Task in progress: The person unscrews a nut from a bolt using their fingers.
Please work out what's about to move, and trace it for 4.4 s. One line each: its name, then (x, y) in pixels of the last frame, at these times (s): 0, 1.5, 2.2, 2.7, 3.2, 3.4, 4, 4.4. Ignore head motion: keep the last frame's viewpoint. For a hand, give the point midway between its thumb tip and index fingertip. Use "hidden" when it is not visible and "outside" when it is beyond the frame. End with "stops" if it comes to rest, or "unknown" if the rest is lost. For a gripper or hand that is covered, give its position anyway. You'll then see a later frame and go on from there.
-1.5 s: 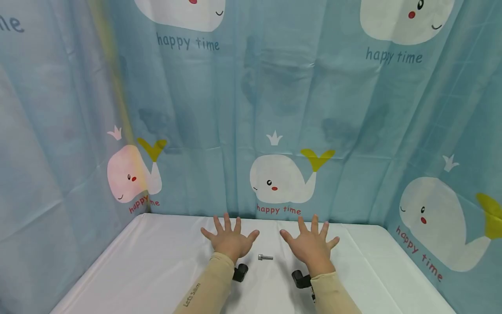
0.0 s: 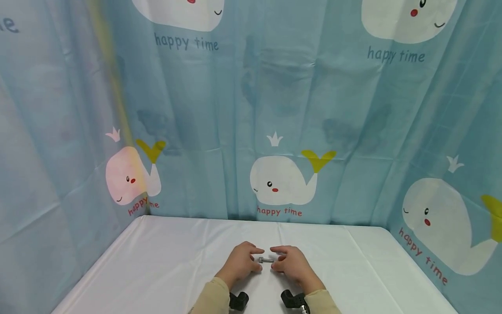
silver metal bolt: (266, 260) (265, 262) (264, 255) stops
left hand: (258, 263) (255, 265) (256, 259) (258, 253) stops
right hand: (266, 261) (266, 265) (265, 258) (263, 249) stops

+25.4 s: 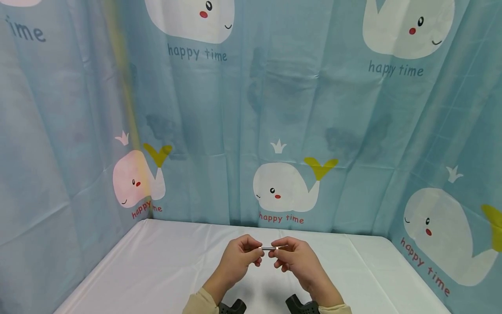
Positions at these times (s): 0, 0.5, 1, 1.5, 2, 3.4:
silver metal bolt: (266, 249) (266, 248) (266, 248) (265, 247) (253, 243) (252, 259)
small silver nut: (276, 249) (275, 248) (276, 248) (276, 248) (295, 239) (291, 263)
left hand: (258, 250) (257, 250) (257, 249) (256, 250) (243, 247) (243, 262)
right hand: (267, 249) (268, 250) (268, 248) (273, 246) (293, 239) (289, 263)

